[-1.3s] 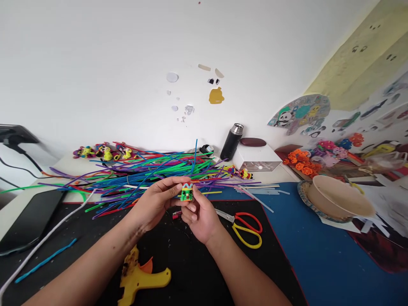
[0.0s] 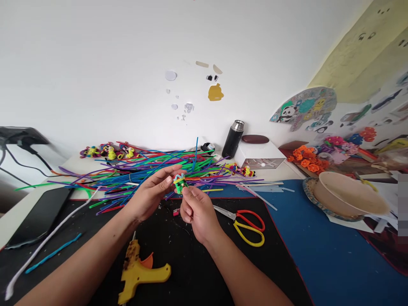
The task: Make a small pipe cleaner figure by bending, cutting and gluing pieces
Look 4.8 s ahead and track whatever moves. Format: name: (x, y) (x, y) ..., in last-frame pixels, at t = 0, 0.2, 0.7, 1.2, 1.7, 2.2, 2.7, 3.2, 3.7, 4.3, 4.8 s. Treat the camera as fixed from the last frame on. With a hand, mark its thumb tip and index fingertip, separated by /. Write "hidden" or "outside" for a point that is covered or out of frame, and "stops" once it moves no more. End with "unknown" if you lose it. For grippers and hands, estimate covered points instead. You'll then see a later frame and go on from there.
small green and yellow pipe cleaner figure: (180, 183) (178, 183) (173, 190) (172, 192) (172, 192) (175, 187) stops
left hand: (176, 178)/(180, 168) (165, 172)/(177, 169) (171, 192)/(178, 182) (171, 194)/(176, 186) (170, 192)/(174, 187) (171, 192)/(176, 178) (171, 188)/(172, 182) (171, 189)/(170, 183) (171, 189)/(172, 182) (172, 183)/(173, 181) (170, 183)/(172, 179)
right hand: (182, 186)/(183, 198) (182, 187)/(181, 197) (176, 191)/(177, 202) (175, 192)/(173, 202) (175, 191)/(174, 201) (178, 189)/(184, 203) (177, 190)/(180, 201) (176, 191)/(180, 202) (177, 190)/(179, 199) (176, 191)/(177, 196) (187, 183)/(183, 199)

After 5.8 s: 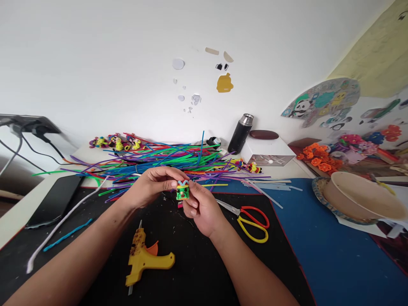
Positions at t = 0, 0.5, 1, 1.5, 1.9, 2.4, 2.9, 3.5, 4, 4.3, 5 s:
small green and yellow pipe cleaner figure: (183, 190) (182, 195) (182, 196) (183, 193) (178, 182) (180, 185) (172, 190) stops
left hand: (179, 183)/(182, 181) (178, 186)/(181, 183) (177, 190)/(181, 183) (178, 186)/(183, 180) (172, 176)/(176, 169) (174, 179)/(180, 172) (168, 194)/(180, 182) (167, 190)/(176, 184) (167, 190)/(174, 184) stops
right hand: (189, 180)/(190, 192) (186, 183)/(185, 196) (185, 183)/(186, 201) (189, 179)/(187, 199) (186, 183)/(183, 197) (176, 189)/(172, 191) (168, 196)/(169, 202) (167, 198)/(164, 202) stops

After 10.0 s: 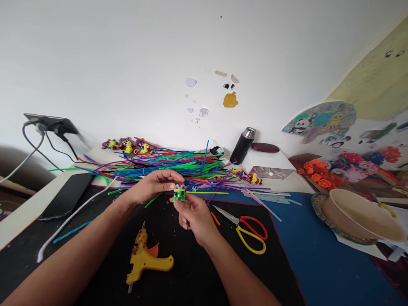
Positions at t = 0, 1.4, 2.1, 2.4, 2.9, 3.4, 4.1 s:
small green and yellow pipe cleaner figure: (179, 193) (179, 202) (180, 203) (181, 202) (181, 201) (179, 195) (179, 193)
right hand: (173, 199)/(170, 202) (187, 192)/(184, 205) (185, 191)/(181, 209) (185, 189)/(183, 209) (186, 189)/(184, 213) (188, 188)/(179, 208) (185, 191)/(172, 203)

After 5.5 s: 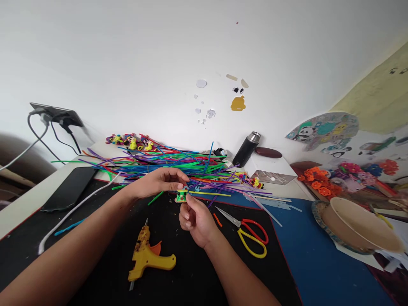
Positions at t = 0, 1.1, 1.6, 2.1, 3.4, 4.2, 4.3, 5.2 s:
small green and yellow pipe cleaner figure: (182, 195) (168, 205) stops
left hand: (184, 187)/(189, 182) (172, 200)/(171, 200) (171, 201)/(173, 198) (170, 198)/(172, 198) (171, 202)/(172, 199) (171, 202)/(172, 199) (171, 202)/(172, 199) (176, 189)/(177, 189)
right hand: (187, 193)/(188, 209) (198, 186)/(191, 193) (196, 187)/(189, 196) (194, 188)/(188, 196) (177, 211)/(176, 208) (175, 209)/(174, 209) (174, 209)/(174, 209) (180, 203)/(177, 207)

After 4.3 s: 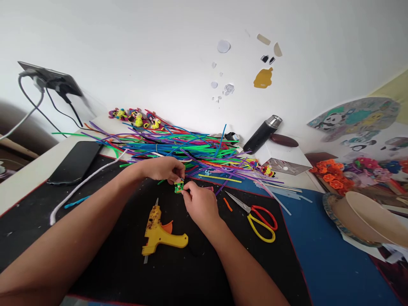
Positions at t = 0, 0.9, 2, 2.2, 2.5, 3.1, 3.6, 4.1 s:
left hand: (181, 183)/(182, 181) (187, 171)/(188, 171) (102, 162)/(79, 152) (100, 159)/(77, 152) (104, 156)/(78, 148) (78, 162)/(75, 158) (74, 158)/(75, 154) (175, 158)/(170, 164)
right hand: (184, 191)/(184, 191) (192, 186)/(188, 189) (204, 175)/(200, 180) (201, 178)/(197, 183) (199, 179)/(195, 184) (195, 182)/(191, 188) (189, 187)/(186, 193) (194, 183)/(191, 188)

